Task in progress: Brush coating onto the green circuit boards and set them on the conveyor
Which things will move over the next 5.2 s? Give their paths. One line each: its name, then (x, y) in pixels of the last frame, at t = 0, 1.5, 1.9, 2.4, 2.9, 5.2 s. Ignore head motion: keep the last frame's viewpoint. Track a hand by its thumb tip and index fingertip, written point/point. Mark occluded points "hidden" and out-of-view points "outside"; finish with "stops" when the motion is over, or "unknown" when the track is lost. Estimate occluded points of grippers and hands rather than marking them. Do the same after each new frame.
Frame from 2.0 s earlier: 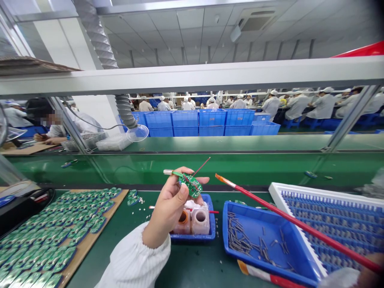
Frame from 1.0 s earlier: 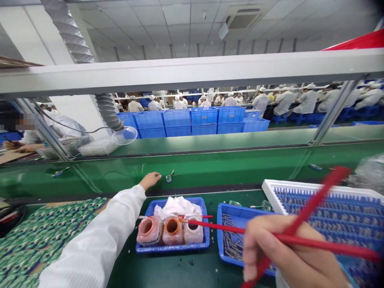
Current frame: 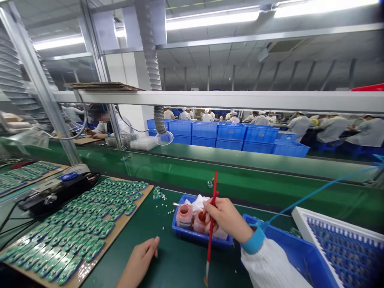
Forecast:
green circuit board with wires: (125, 158) (125, 158) (125, 158) (125, 158) (125, 158) (167, 150)
pair of red-handled brushes: (212, 218) (251, 243) (274, 240) (266, 224) (265, 217) (269, 205)
left hand: (160, 235)/(154, 256) (164, 242)/(157, 260) (161, 234)/(157, 251) (178, 215)/(175, 227) (161, 179)/(158, 187) (163, 148)/(170, 148)
right hand: (197, 201)/(202, 212) (233, 233)/(236, 240) (261, 221)/(257, 229) (259, 201)/(256, 215) (257, 200)/(257, 211) (255, 196)/(256, 214)

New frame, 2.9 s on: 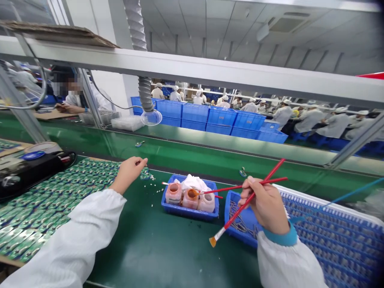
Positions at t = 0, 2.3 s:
green circuit board with wires: (139, 144) (155, 129)
pair of red-handled brushes: (252, 192) (257, 181)
left hand: (147, 160)/(145, 167) (150, 126)/(158, 127)

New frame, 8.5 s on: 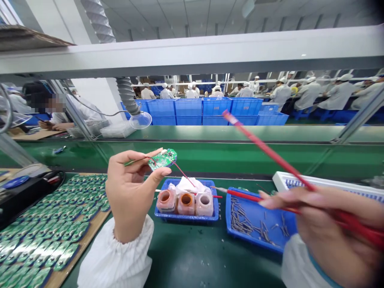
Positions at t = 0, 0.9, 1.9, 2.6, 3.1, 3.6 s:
green circuit board with wires: (163, 159) (166, 161) (167, 161) (186, 172) (183, 169) (181, 168)
pair of red-handled brushes: (306, 194) (220, 193) (226, 204) (310, 174) (248, 205) (254, 239)
left hand: (170, 167)/(143, 158) (172, 166)/(146, 159) (173, 167)/(149, 159) (192, 182)/(175, 167) (189, 178)/(171, 163) (189, 179)/(170, 164)
right hand: (299, 203)/(293, 199) (214, 194)/(209, 197) (219, 201)/(211, 207) (312, 169)/(314, 174) (230, 202)/(228, 208) (238, 236)/(233, 245)

